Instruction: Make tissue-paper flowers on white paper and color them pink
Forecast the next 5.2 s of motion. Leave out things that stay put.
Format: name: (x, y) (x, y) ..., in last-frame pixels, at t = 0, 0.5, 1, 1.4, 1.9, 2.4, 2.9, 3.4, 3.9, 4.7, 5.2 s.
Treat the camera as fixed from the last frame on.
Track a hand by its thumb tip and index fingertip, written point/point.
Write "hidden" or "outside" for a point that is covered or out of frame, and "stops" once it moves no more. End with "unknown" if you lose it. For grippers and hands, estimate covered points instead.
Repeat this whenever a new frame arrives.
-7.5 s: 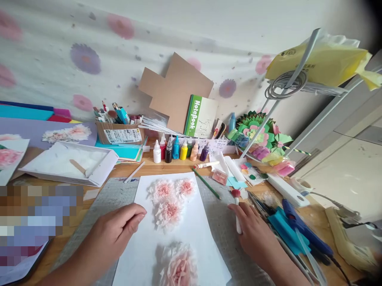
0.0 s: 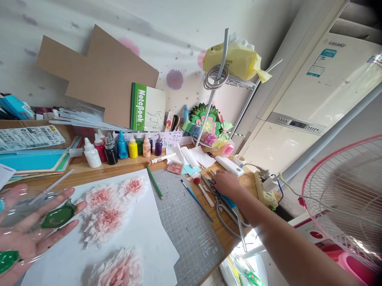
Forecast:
clear flower-shaped paint palette: hidden hidden outside (6, 249) outside stops
thin blue paintbrush: hidden hidden hidden (150, 206) (159, 184) (181, 176) (150, 192) (167, 183) (205, 170) (192, 169) (190, 171)

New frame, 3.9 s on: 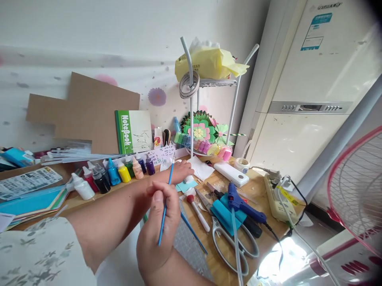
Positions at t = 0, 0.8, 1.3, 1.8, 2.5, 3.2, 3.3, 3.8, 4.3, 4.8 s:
thin blue paintbrush: (165, 203) (157, 199) (153, 203) (154, 203) (46, 274) outside outside outside outside outside
white tissue sheet: (169, 165) hidden hidden (173, 170) (102, 201) (68, 246) (67, 249) (52, 255) (43, 270) outside
left hand: (188, 176)/(190, 177) (183, 172)/(182, 171) unknown
right hand: (162, 197)/(151, 188) (151, 197)/(143, 191) (145, 201)/(137, 192) (145, 200)/(138, 192) outside outside outside outside outside outside

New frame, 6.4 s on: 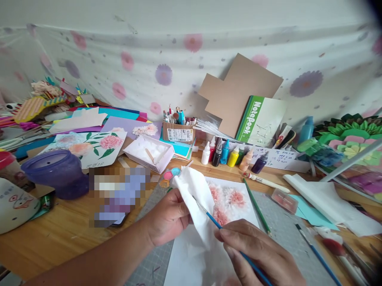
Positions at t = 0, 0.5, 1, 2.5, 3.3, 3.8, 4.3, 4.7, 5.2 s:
thin blue paintbrush: (233, 242) (256, 234) (258, 221) (256, 220) (239, 222) (263, 210) (279, 200) (282, 200) (273, 203)
white tissue sheet: (196, 200) (187, 205) (188, 215) (194, 223) (197, 229) (192, 202) (149, 131) stops
left hand: (200, 205)/(204, 194) (203, 210)/(201, 215) (198, 229)/(193, 210) (211, 229)/(219, 227) (216, 271)/(226, 241) (204, 220)/(206, 214) (156, 128)/(152, 125) (180, 178)/(179, 167) (161, 179)/(159, 185)
right hand: (228, 250)/(220, 236) (232, 226)/(229, 224) (242, 215)/(243, 232) (257, 213)/(252, 229) (241, 212)/(237, 227) (268, 201)/(265, 219) (284, 192)/(272, 198) (273, 193)/(268, 191) (263, 197)/(262, 197)

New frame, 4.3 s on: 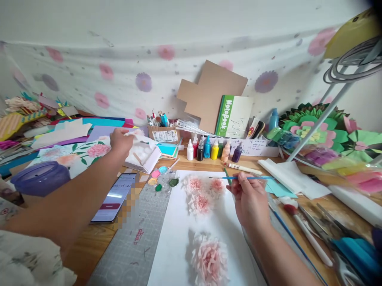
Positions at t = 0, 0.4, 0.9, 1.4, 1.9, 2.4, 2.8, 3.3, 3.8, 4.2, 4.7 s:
clear flower-shaped paint palette: (162, 178) (162, 178) (162, 178) (160, 178) (165, 178) (163, 178) (176, 172) (193, 175) (177, 171) (169, 164) (173, 168)
thin blue paintbrush: (240, 178) (243, 178) (237, 181) (234, 184) (231, 183) (179, 163) (194, 165) (222, 168) (219, 173) (228, 185) (218, 198)
left hand: (140, 132)/(136, 130) (165, 174)/(164, 165) (149, 178)/(148, 184) (149, 182)/(143, 187) (156, 184)/(150, 191) (160, 183)/(155, 188) (157, 177)/(160, 176) (191, 195)/(192, 192) (186, 189)/(185, 184) (180, 182)/(180, 182) (184, 188)/(185, 184)
right hand: (241, 170)/(237, 178) (235, 173)/(234, 173) (229, 178)/(231, 179) (225, 181)/(225, 180) (223, 179)/(223, 180) (179, 170)/(175, 166) (191, 165)/(188, 160) (210, 165)/(216, 166) (210, 170)/(212, 165) (221, 186)/(211, 175) (208, 198)/(197, 189)

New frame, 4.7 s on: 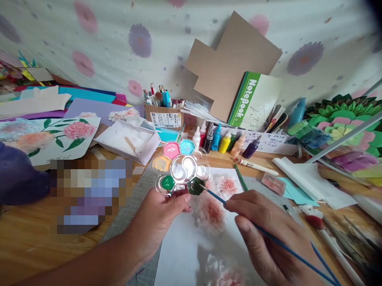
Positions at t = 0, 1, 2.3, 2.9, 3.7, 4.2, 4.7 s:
thin blue paintbrush: (263, 230) (263, 223) (271, 217) (268, 202) (280, 189) (251, 192) (247, 192)
right hand: (238, 222)/(224, 210) (240, 213)/(230, 209) (244, 207)/(236, 207) (251, 198)/(242, 201) (273, 185)/(262, 191) (247, 185)/(243, 196) (245, 186)/(242, 197)

